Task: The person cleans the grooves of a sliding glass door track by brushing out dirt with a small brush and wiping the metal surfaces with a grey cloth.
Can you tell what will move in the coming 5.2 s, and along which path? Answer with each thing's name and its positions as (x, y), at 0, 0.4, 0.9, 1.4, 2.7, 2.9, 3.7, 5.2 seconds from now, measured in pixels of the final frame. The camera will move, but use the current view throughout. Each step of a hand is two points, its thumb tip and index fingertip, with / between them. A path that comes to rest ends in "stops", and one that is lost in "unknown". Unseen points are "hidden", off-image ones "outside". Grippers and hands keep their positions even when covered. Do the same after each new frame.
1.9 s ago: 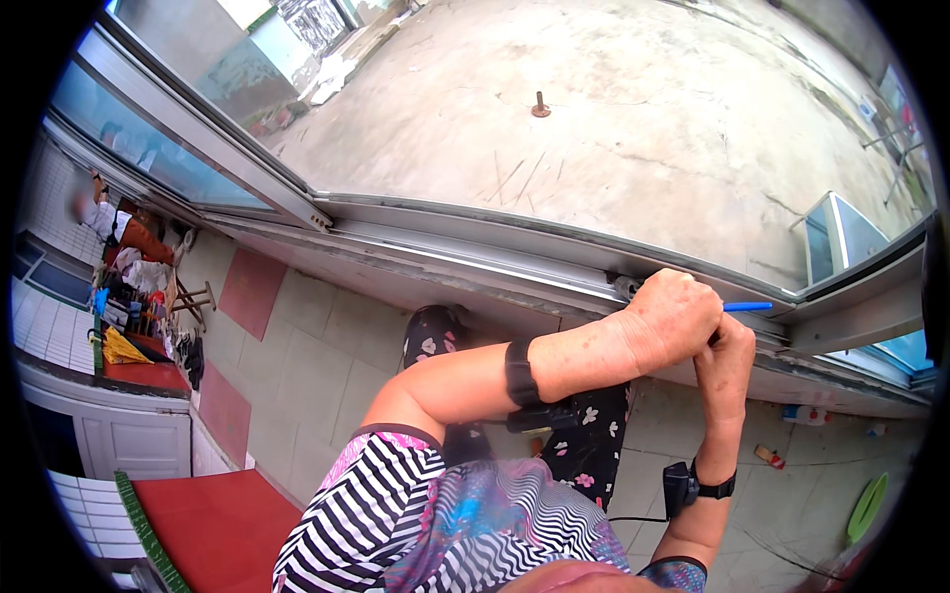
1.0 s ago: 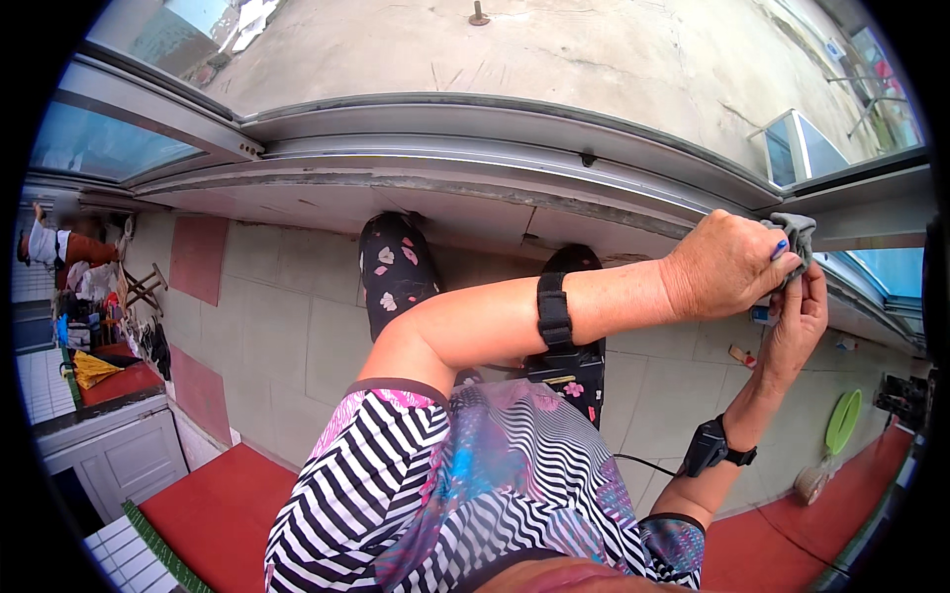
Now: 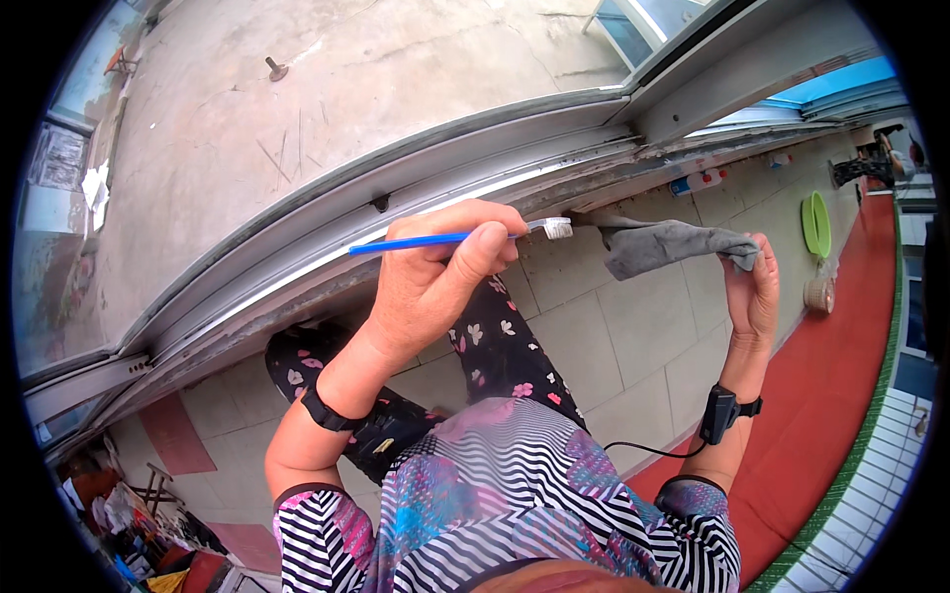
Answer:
blue toothbrush: (457, 237) (429, 241) (451, 240) (444, 248) (526, 181) (506, 175) (468, 213) (561, 172)
grey cloth: (671, 245) (676, 235) (676, 217) (619, 171) (607, 168) (605, 166) (688, 184) (585, 168)
left hand: (502, 228)/(518, 230) (469, 226)/(483, 230) (490, 229)/(502, 218) (474, 231)/(490, 223) (550, 169)/(554, 159) (535, 166)/(540, 157) (499, 192)/(510, 181) (594, 170)/(592, 159)
right hand: (759, 252)/(750, 242) (731, 222)/(726, 224) (748, 222)/(736, 215) (635, 158)/(628, 143) (631, 190)/(640, 180) (636, 188)/(640, 182) (785, 145)/(756, 115) (622, 164)/(620, 141)

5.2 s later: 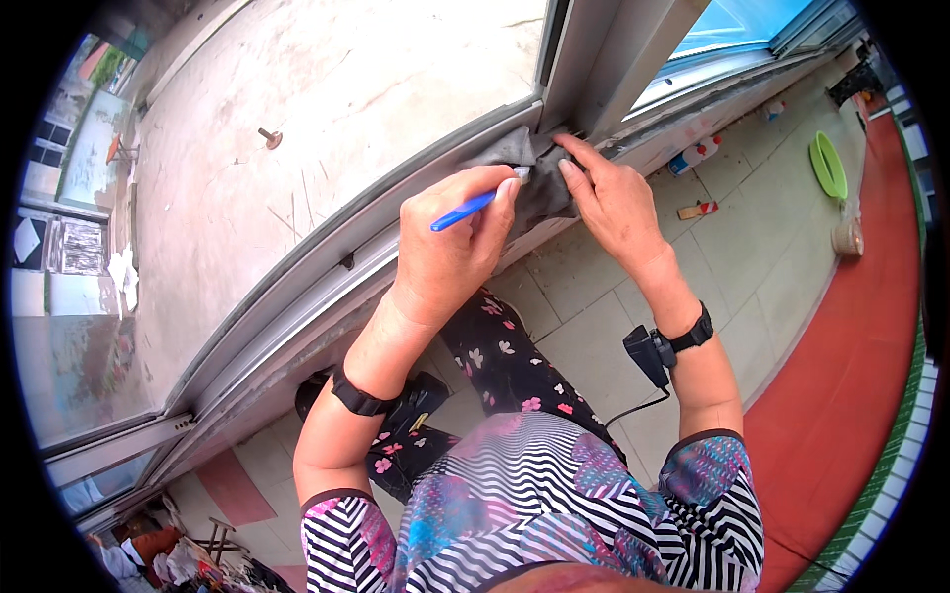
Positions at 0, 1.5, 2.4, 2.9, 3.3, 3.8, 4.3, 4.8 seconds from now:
blue toothbrush: (481, 200) (468, 210) (456, 198) (436, 196) (403, 216) (416, 210) (463, 197) (390, 242)
grey cloth: (534, 181) (542, 195) (527, 196) (500, 209) (503, 203) (503, 195) (509, 202) (447, 229)
left hand: (513, 188)/(510, 177) (488, 185)/(498, 165) (487, 184)/(491, 175) (452, 194)/(456, 179) (391, 220)/(403, 209) (422, 208)/(430, 199) (465, 194)/(470, 178) (382, 242)/(392, 232)
right hand: (568, 166)/(564, 143) (602, 170)/(607, 170) (593, 179)/(587, 154) (553, 183)/(551, 163) (561, 159)/(561, 147) (547, 127)/(554, 127) (541, 171)/(542, 156) (450, 219)/(467, 198)

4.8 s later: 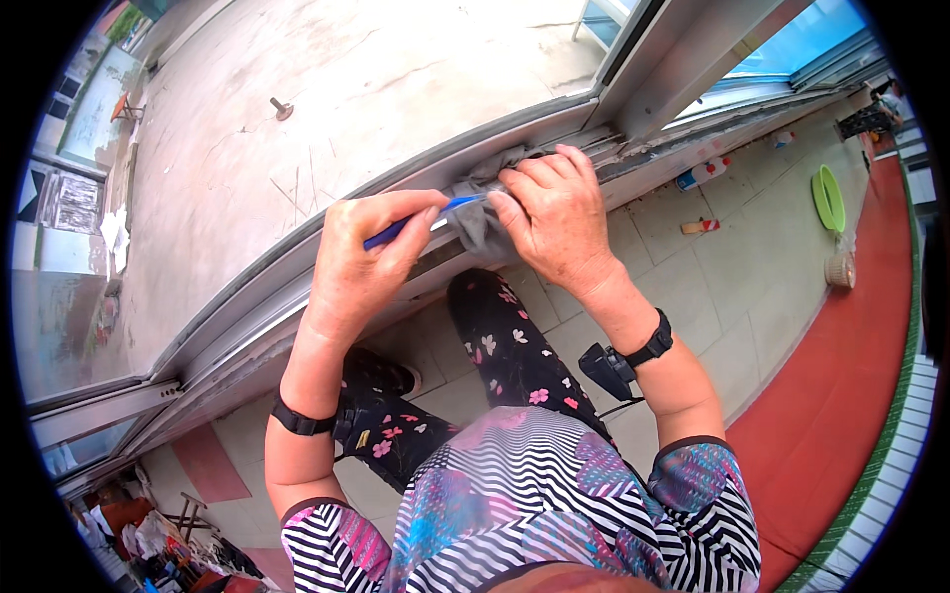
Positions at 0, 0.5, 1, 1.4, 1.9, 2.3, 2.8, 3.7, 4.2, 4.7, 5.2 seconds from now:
blue toothbrush: (436, 211) (344, 270) (303, 293) (244, 328) (212, 356) (193, 366) (170, 383) (170, 386) (186, 329) (243, 268) (463, 289)
grey cloth: (490, 208) (419, 230) (371, 252) (308, 294) (263, 325) (245, 342) (223, 366) (224, 368) (232, 368) (315, 307) (706, 262)
left hand: (430, 209)/(438, 202) (336, 275)/(345, 259) (291, 298)/(302, 286) (241, 328)/(249, 319) (203, 358)/(210, 348) (190, 364)/(197, 355) (170, 379)/(174, 372) (166, 386)/(166, 381) (189, 324)/(193, 332) (235, 255)/(267, 254) (448, 273)/(468, 276)
right hand: (495, 197)/(512, 180) (391, 280)/(423, 226) (353, 307)/(381, 255) (309, 337)/(310, 287) (265, 377)/(266, 324) (257, 375)/(242, 330) (243, 363)/(216, 349) (256, 357)/(232, 341) (243, 354)/(241, 338) (340, 271)/(321, 247) (715, 274)/(718, 263)

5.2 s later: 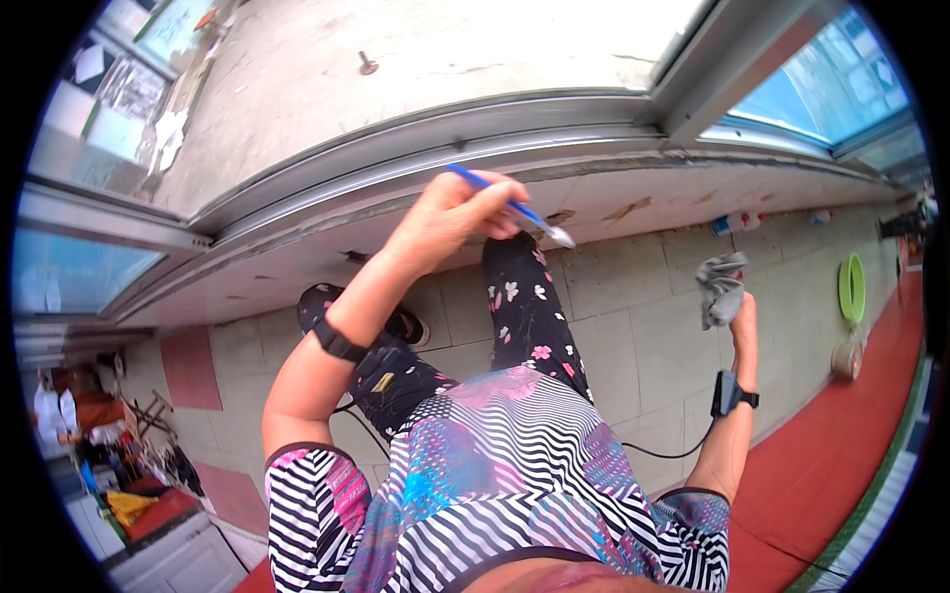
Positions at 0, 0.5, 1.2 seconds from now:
blue toothbrush: (514, 205) (372, 193) (303, 337)
grey cloth: (721, 288) (689, 296) (429, 298)
left hand: (508, 184)/(520, 199) (326, 183)/(364, 187) (339, 350)/(316, 339)
right hand: (728, 300)/(733, 292) (703, 307)/(704, 315) (465, 248)/(448, 250)

